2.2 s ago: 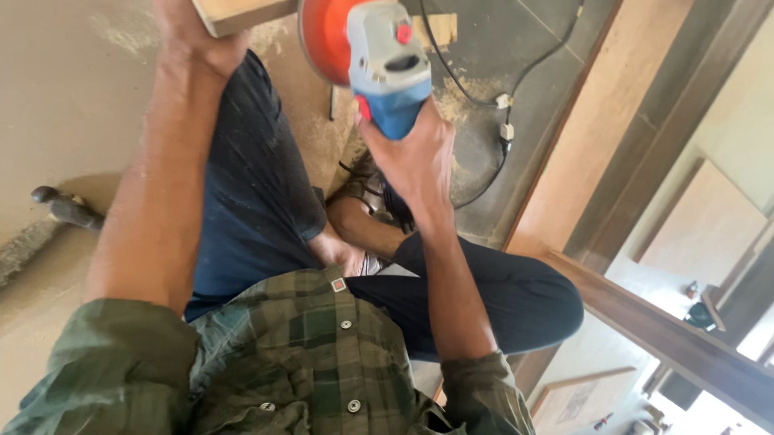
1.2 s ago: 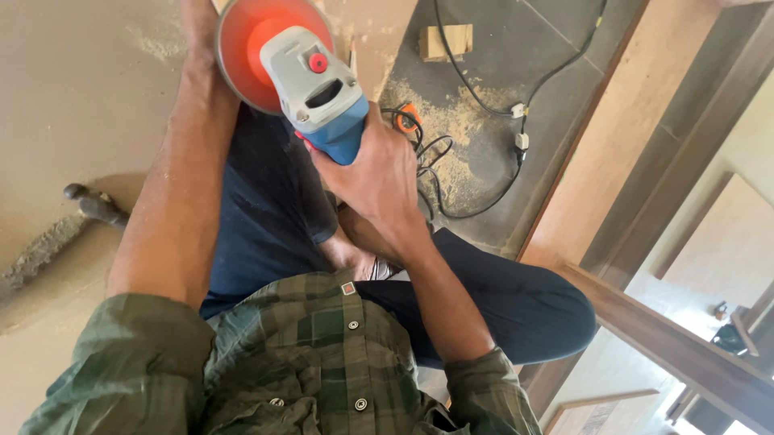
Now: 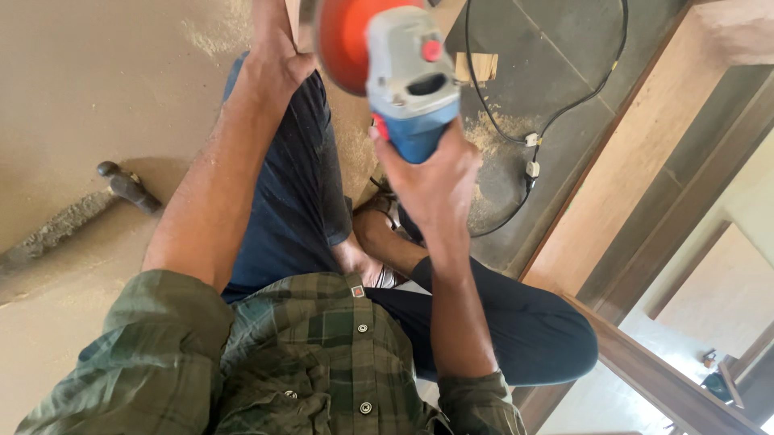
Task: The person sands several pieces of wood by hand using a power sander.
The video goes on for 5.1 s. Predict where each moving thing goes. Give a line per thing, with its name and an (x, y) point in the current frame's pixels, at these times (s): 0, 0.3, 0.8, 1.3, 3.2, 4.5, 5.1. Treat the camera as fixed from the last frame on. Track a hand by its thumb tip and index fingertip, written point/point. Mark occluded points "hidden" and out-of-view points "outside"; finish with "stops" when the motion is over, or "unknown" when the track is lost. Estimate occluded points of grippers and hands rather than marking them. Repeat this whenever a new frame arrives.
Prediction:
blue angle grinder with orange sanding disc: (409, 85) (398, 78) (385, 87) (370, 87) (497, 146) (516, 138) (488, 127)
wooden plank with pale rough edge: (298, 18) (300, 21) hidden hidden outside stops
smooth orange-toned wooden plank: hidden hidden hidden hidden hidden outside (330, 1)
left hand: outside outside outside outside outside (135, 121)/(23, 10) (240, 29)/outside
right hand: (376, 131)/(415, 101) (370, 120)/(412, 85) (360, 131)/(402, 100) (349, 134)/(390, 101) (486, 139)/(489, 137) (501, 130)/(504, 127) (465, 134)/(466, 127)

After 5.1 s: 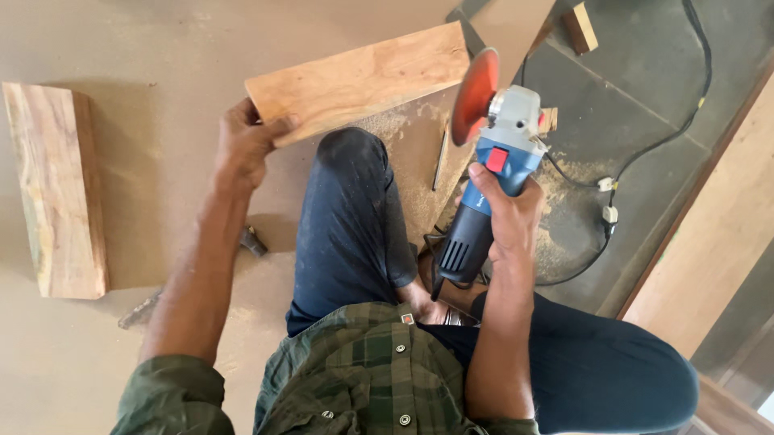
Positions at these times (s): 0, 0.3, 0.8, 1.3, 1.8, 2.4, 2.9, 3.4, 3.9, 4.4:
blue angle grinder with orange sanding disc: (498, 163) (483, 151) (344, 136) (465, 120) (535, 128) (354, 158) (452, 120) (547, 116) (504, 116) (451, 114)
smooth orange-toned wooden plank: (359, 82) (367, 90) (386, 87) (355, 89) (352, 86) (364, 73) (355, 89) (351, 89) (346, 63) (345, 70)
left hand: (290, 116)/(279, 91) (298, 129)/(280, 98) (294, 129)/(279, 96) (284, 128)/(265, 96) (279, 126)/(234, 74) (265, 95)/(256, 88) (262, 107)/(250, 96) (232, 111)/(239, 110) (280, 131)/(261, 116) (291, 132)/(262, 118)
right hand: (472, 172)/(480, 166) (455, 171)/(469, 160) (334, 175)/(372, 136) (444, 144)/(465, 135) (510, 135)/(521, 129) (349, 199)/(383, 164) (439, 155)/(465, 139) (523, 120)/(532, 111) (481, 129)/(493, 119) (428, 143)/(452, 121)

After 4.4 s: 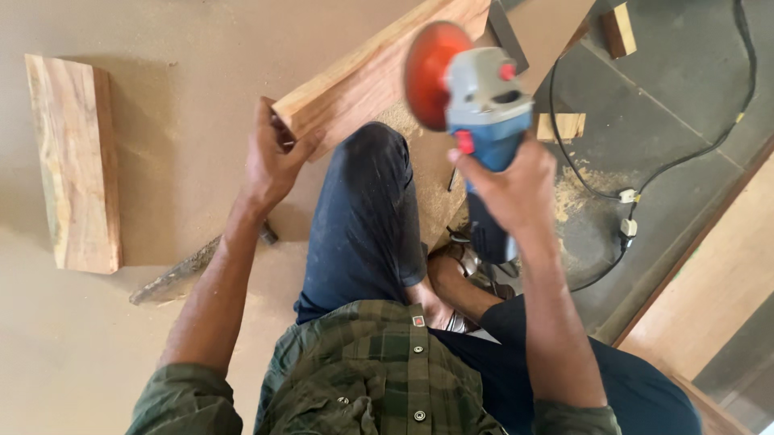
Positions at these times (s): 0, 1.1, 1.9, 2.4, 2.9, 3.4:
blue angle grinder with orange sanding disc: (484, 127) (560, 68) (360, 152) (452, 113) (584, 85) (560, 131)
smooth orange-toned wooden plank: (377, 75) (367, 95) (375, 61) (360, 84) (355, 81) (316, 75)
left hand: (320, 134)/(292, 118) (287, 155)/(255, 126) (262, 92)/(274, 93) (258, 96)/(265, 88) (270, 120)/(245, 83) (300, 161)/(272, 135)
right hand: (459, 155)/(484, 134) (533, 91)/(547, 81) (359, 198)/(395, 163) (438, 149)/(470, 124) (556, 101)/(571, 75) (532, 146)/(545, 137)

